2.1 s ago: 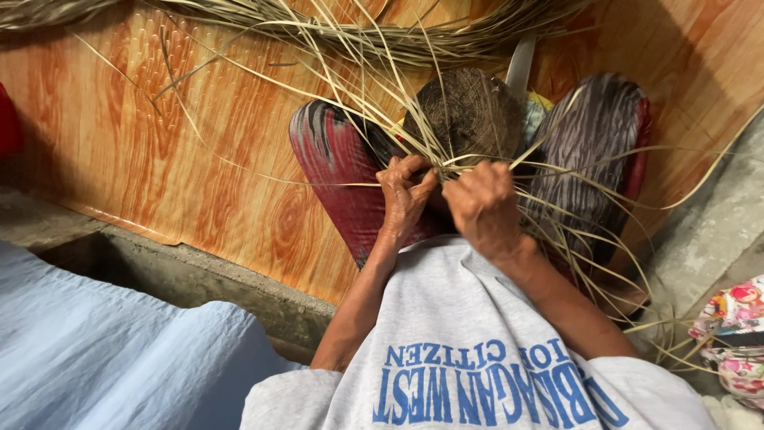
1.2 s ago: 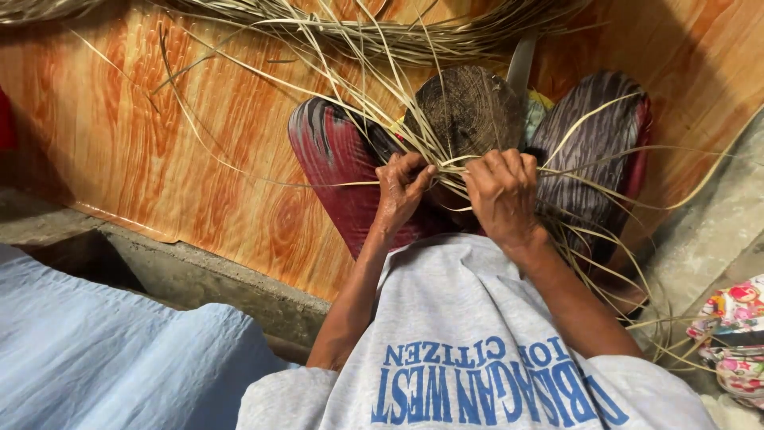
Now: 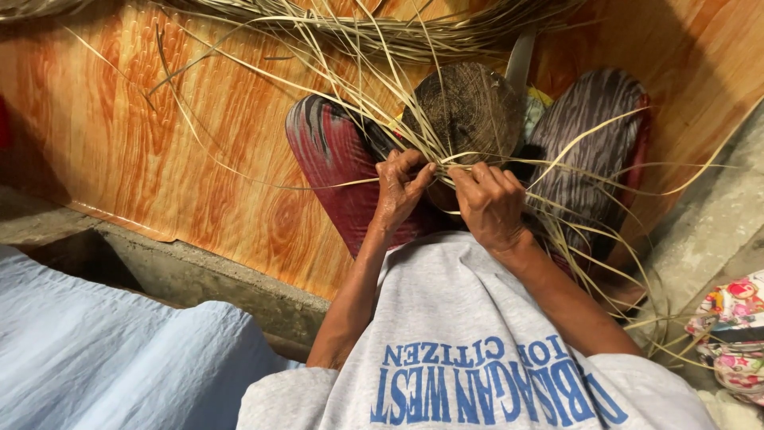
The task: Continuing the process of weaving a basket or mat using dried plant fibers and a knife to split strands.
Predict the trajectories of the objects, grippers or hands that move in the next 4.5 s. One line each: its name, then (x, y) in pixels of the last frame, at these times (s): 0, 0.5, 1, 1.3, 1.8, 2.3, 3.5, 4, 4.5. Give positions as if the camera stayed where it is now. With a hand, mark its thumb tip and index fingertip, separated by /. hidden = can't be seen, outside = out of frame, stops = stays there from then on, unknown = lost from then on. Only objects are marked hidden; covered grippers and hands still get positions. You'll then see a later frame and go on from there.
left hand: (434, 167)/(430, 170) (435, 162)/(429, 168) (438, 167)/(431, 171) (439, 169)/(433, 172) (434, 167)/(427, 172) (437, 165)/(430, 170) (442, 175)/(438, 179) (444, 176)/(441, 176) (452, 172)/(440, 160)
right hand: (460, 173)/(456, 174) (456, 166)/(458, 173) (429, 156)/(431, 148) (429, 148)/(429, 145) (455, 166)/(460, 161) (448, 168)/(458, 169) (458, 181)/(464, 142) (463, 171)/(487, 188) (453, 170)/(452, 166)

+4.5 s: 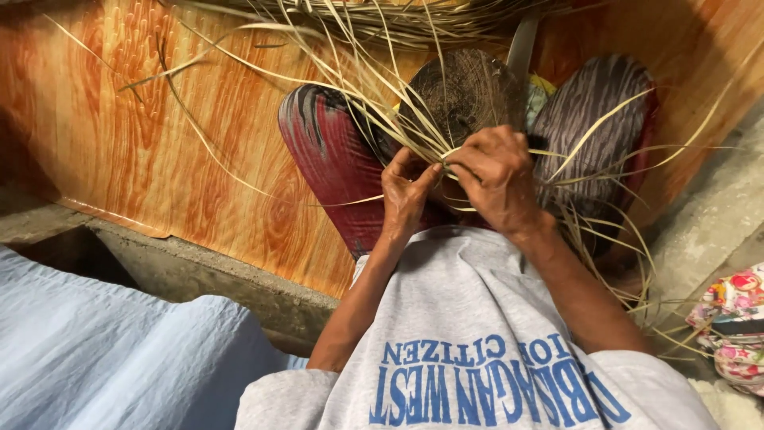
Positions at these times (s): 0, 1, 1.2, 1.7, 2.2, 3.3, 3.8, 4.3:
left hand: (451, 167)/(439, 155) (449, 161)/(422, 136) (452, 157)/(424, 139) (447, 159)/(419, 136) (449, 163)/(420, 140) (436, 160)/(431, 159) (432, 162)/(428, 161) (438, 160)/(435, 158)
right hand: (452, 165)/(452, 161) (355, 217)/(354, 226) (231, 331)/(246, 358) (442, 199)/(449, 183) (456, 174)/(456, 154) (457, 170)/(454, 157) (459, 173)/(457, 165) (457, 173)/(454, 158)

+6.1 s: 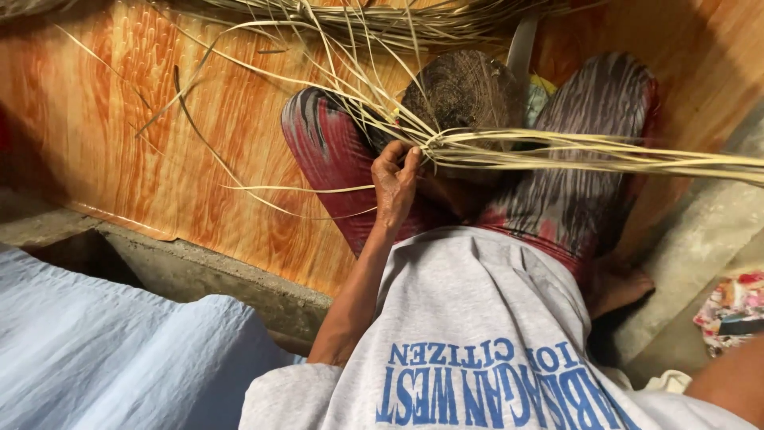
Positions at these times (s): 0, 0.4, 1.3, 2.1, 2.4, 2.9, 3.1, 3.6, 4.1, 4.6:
right hand: (718, 200)/(725, 175) (651, 202)/(693, 134) (444, 173)/(442, 165) (435, 184)/(430, 155) (437, 188)/(430, 156) (436, 187)/(430, 160) (418, 161)/(417, 150) (413, 163)/(417, 162) (428, 197)/(429, 200) (445, 187)/(450, 192)

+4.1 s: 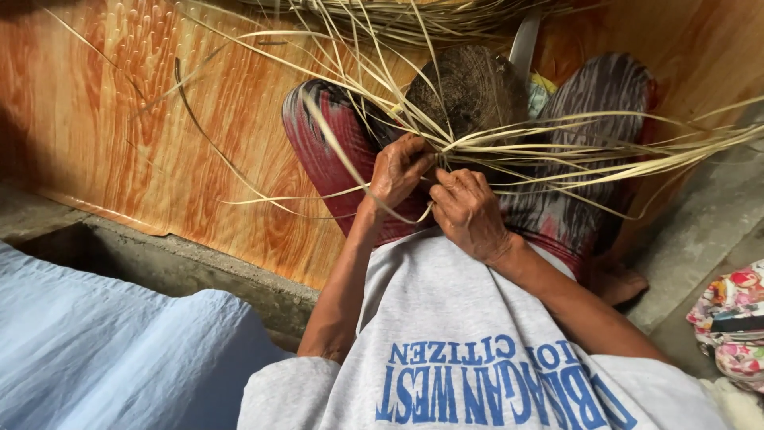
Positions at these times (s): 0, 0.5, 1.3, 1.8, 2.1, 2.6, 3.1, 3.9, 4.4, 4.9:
right hand: (435, 193)/(436, 196) (455, 183)/(460, 188) (449, 172)/(455, 177) (448, 164)/(447, 156) (448, 147)/(447, 146) (455, 155)/(452, 150) (433, 125)/(458, 127) (418, 127)/(432, 129) (451, 166)/(454, 163) (457, 184)/(454, 183)

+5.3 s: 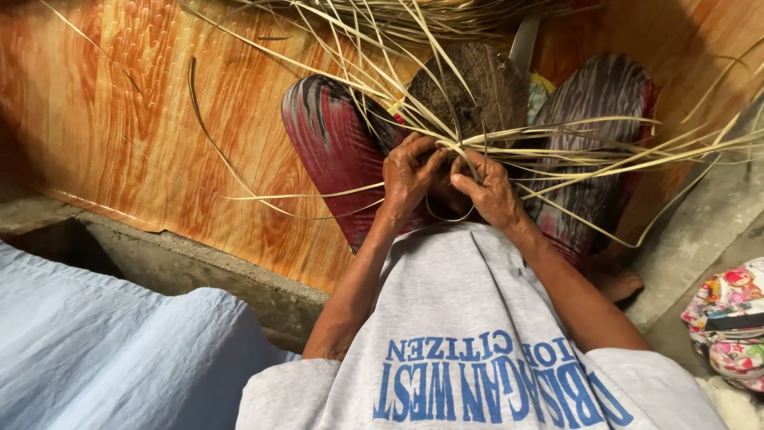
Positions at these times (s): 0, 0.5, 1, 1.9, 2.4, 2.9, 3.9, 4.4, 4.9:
right hand: (452, 180)/(451, 179) (487, 186)/(490, 155) (455, 167)/(467, 173) (445, 117)/(463, 133) (439, 123)/(460, 131) (505, 174)/(562, 51) unknown

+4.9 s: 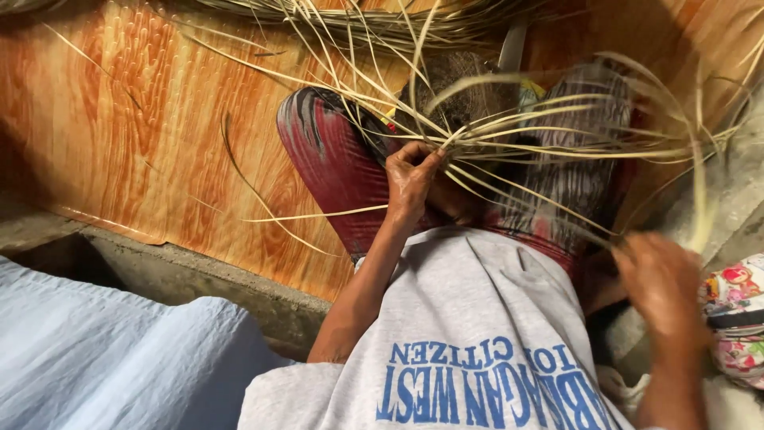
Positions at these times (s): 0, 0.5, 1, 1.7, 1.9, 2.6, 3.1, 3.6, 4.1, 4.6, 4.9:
partly woven bunch of dried plant fibers: (451, 147) (452, 147) (456, 146) (455, 149) (454, 148) (454, 150) (487, 208) (501, 234) (499, 234) (491, 206) (484, 182)
left hand: (444, 154)/(440, 157) (454, 153)/(447, 155) (452, 155)/(445, 160) (445, 148)/(440, 161) (445, 147)/(441, 161) (448, 146)/(443, 162) (476, 196)/(473, 211) (482, 235)/(470, 251) (480, 234)/(465, 250) (476, 209)/(474, 216) (483, 185)/(470, 198)
right hand: (616, 263)/(630, 255) (472, 165)/(468, 148) (466, 143)/(467, 139) (476, 143)/(474, 140) (469, 124)/(468, 120) (467, 135)/(467, 132) (495, 130)/(501, 122) (495, 155)/(504, 145) (515, 163)/(531, 148) (502, 291)/(505, 282) (472, 228)/(471, 231)

